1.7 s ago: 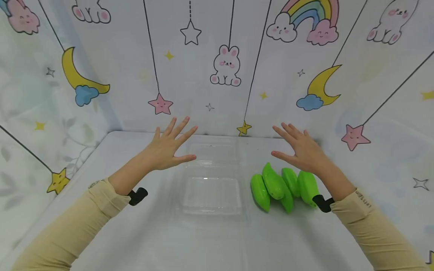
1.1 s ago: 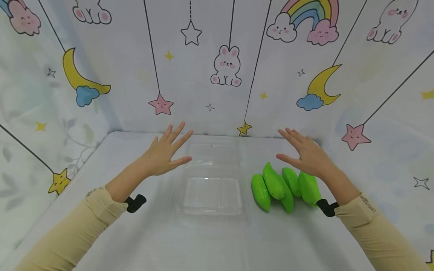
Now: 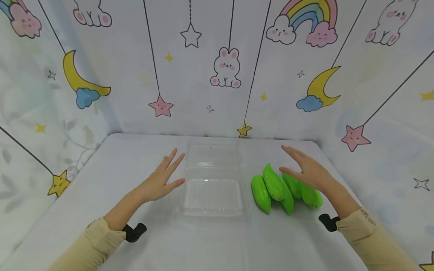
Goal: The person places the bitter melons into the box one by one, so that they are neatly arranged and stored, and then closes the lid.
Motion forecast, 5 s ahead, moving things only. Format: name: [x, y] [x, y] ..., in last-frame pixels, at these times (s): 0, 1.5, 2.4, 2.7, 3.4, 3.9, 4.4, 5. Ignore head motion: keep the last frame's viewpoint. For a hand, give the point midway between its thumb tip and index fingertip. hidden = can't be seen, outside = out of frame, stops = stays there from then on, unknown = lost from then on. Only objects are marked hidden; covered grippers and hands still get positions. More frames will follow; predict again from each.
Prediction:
green bitter melon with pointed tip: [273, 183] [273, 183] [273, 183] [273, 183] [273, 183] [273, 181] [269, 177] [256, 174]
right hand: [284, 159] [275, 173] [272, 180] [271, 181] [270, 183] [272, 181] [269, 177] [254, 175]

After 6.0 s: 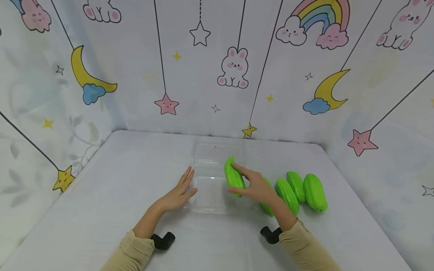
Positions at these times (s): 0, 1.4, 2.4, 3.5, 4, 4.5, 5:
green bitter melon with pointed tip: [234, 177] [210, 183] [202, 189] stops
right hand: [231, 177] [206, 182] [197, 188] [196, 189] [200, 187] [208, 186] [221, 181]

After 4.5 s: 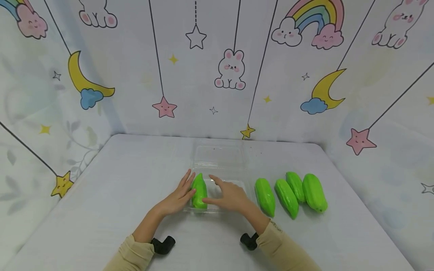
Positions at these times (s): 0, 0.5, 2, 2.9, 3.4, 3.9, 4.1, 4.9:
right hand: [207, 188] [220, 183] [275, 175] [298, 176] [308, 179] [313, 182] [315, 184] [313, 190]

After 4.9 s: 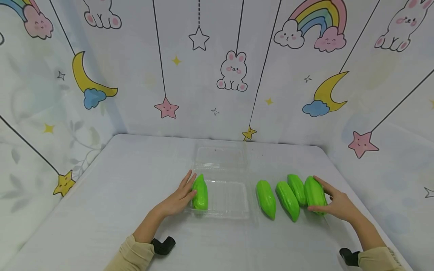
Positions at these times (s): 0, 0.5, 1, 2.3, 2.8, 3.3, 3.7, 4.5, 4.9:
plump green bitter melon: [315, 194] [315, 194] [315, 191] [292, 182] [283, 182] [275, 183] [268, 181] [252, 183] [245, 185]
right hand: [315, 192] [315, 192] [315, 188] [292, 180] [282, 181] [274, 181] [266, 181] [251, 182] [244, 184]

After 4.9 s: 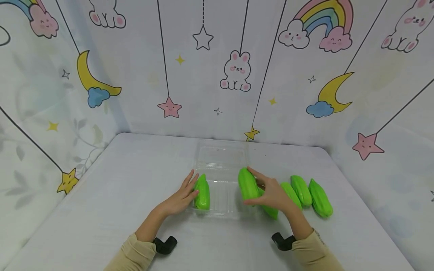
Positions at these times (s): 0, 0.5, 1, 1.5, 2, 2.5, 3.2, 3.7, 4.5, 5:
plump green bitter melon: [248, 186] [240, 190] [234, 191] [229, 192] [224, 193] [218, 193] stops
right hand: [247, 185] [238, 188] [232, 190] [226, 191] [221, 190] [215, 191] [213, 193] [212, 193] [216, 191] [228, 186]

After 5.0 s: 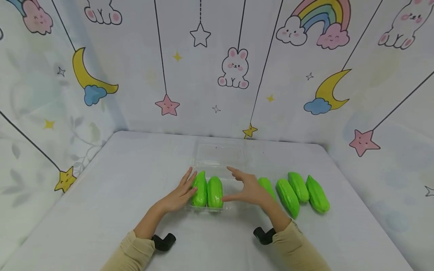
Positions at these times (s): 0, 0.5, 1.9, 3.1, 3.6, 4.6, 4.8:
right hand: [226, 183] [243, 181] [286, 183] [312, 187] [315, 189] [314, 193] [314, 193]

